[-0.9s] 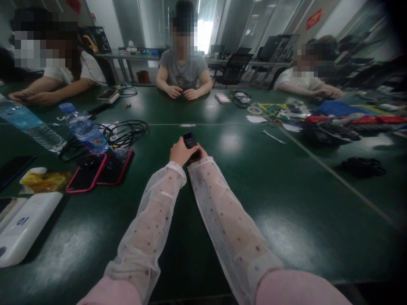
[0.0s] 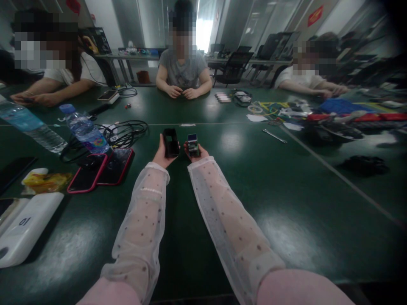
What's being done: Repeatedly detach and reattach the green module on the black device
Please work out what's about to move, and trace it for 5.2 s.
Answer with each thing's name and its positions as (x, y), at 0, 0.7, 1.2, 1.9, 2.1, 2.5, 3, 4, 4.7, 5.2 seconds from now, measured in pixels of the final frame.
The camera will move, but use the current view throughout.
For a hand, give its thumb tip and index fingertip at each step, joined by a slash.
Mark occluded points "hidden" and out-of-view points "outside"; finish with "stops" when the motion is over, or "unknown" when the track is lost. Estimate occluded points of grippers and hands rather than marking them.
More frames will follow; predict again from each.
black plastic case: (170, 143) (170, 145) (171, 146) (173, 146) (174, 146) (172, 147) (170, 148) (172, 148) (180, 144) (186, 141)
green circuit board module: (193, 146) (193, 145) (194, 146) (193, 142) (190, 138) (181, 139) (171, 144) (171, 144) hidden hidden
right hand: (197, 144)/(191, 140) (197, 144)/(190, 140) (197, 143)/(190, 140) (197, 139)/(195, 136) (193, 134)/(195, 131) (178, 141)/(182, 130) (190, 135)/(187, 134) (199, 142)/(193, 140) (196, 142)/(190, 139) (193, 141)/(186, 141)

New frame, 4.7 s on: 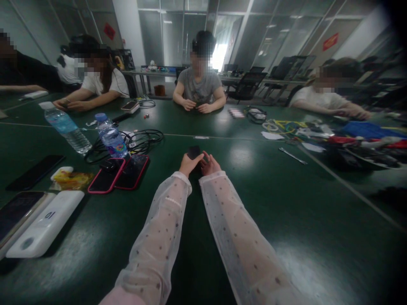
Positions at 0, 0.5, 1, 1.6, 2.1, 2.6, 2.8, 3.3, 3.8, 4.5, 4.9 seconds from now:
black plastic case: (195, 155) (201, 153) (203, 151) (187, 157) (189, 158) (189, 158) (188, 158) (188, 159) (188, 159) (197, 155) (197, 148)
green circuit board module: hidden hidden hidden (205, 158) (208, 155) (196, 152) (195, 153) (190, 156) (189, 156) (200, 157) (205, 157)
right hand: (210, 155)/(204, 152) (207, 154)/(200, 153) (208, 156)/(203, 152) (209, 156)/(203, 151) (212, 151)/(206, 148) (200, 147)/(202, 140) (194, 151)/(198, 142) (198, 148)/(198, 144) (215, 156)/(209, 154) (208, 154)/(202, 152) (208, 155)/(203, 153)

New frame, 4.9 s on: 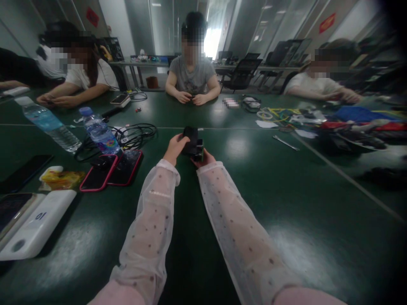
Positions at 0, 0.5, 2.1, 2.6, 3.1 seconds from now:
black plastic case: (190, 141) (178, 151) (181, 153) stops
green circuit board module: (199, 150) (199, 151) (189, 141) (186, 144) (183, 149)
left hand: (190, 138)/(189, 136) (169, 143)/(184, 143) (173, 142)/(190, 143) stops
right hand: (202, 147)/(197, 146) (204, 148)/(195, 145) (187, 141)/(189, 129) (185, 145)/(187, 132) (185, 141)/(187, 134)

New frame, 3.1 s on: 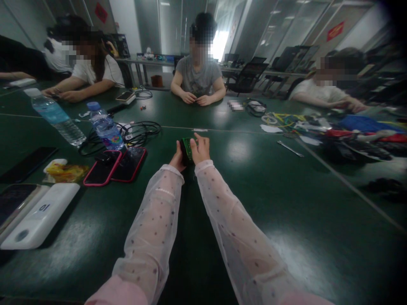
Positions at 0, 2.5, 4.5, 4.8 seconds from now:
black plastic case: (185, 152) (194, 142) (181, 150) (191, 147)
green circuit board module: (188, 148) (199, 153) (186, 147) (189, 147)
left hand: (179, 141)/(195, 143) (198, 141)/(191, 137) (179, 139)/(187, 142) (193, 146)/(190, 145)
right hand: (191, 140)/(193, 134) (202, 146)/(196, 145) (204, 146)/(199, 144) (202, 148)/(196, 146)

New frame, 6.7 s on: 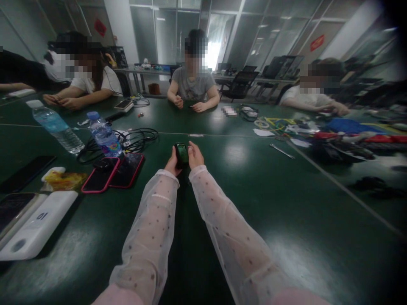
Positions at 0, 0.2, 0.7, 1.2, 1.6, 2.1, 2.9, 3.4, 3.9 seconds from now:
black plastic case: (181, 156) (181, 156) (175, 154) (184, 152) (192, 150) (181, 151) (177, 154) stops
green circuit board module: (183, 152) (183, 153) (179, 152) (185, 154) (190, 155) (196, 157) (201, 156) stops
right hand: (189, 149)/(189, 142) (201, 149)/(198, 146) (211, 152)/(203, 151) (206, 152)/(197, 150) (198, 155)/(198, 147) (199, 155)/(198, 147) (202, 154)/(199, 148) stops

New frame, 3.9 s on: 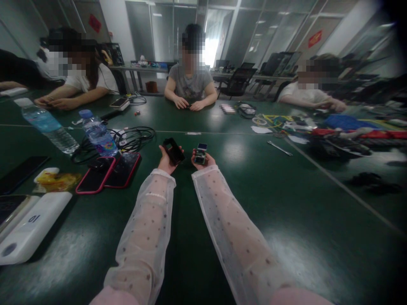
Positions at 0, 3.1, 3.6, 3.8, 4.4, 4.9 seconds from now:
black plastic case: (173, 151) (177, 155) (179, 156) (188, 152) (181, 139) (176, 154)
green circuit board module: (200, 154) (179, 151) (186, 151) (188, 151) (196, 151) (198, 152)
left hand: (160, 146)/(175, 145) (166, 145)/(182, 146) (180, 144)/(183, 147) (193, 150)/(187, 150) (179, 138)/(179, 137) (170, 145)/(182, 148)
right hand: (202, 152)/(198, 148) (194, 143)/(191, 142) (199, 149)/(191, 149) (197, 150)/(192, 151) (199, 152)/(194, 147) (200, 152)/(194, 147)

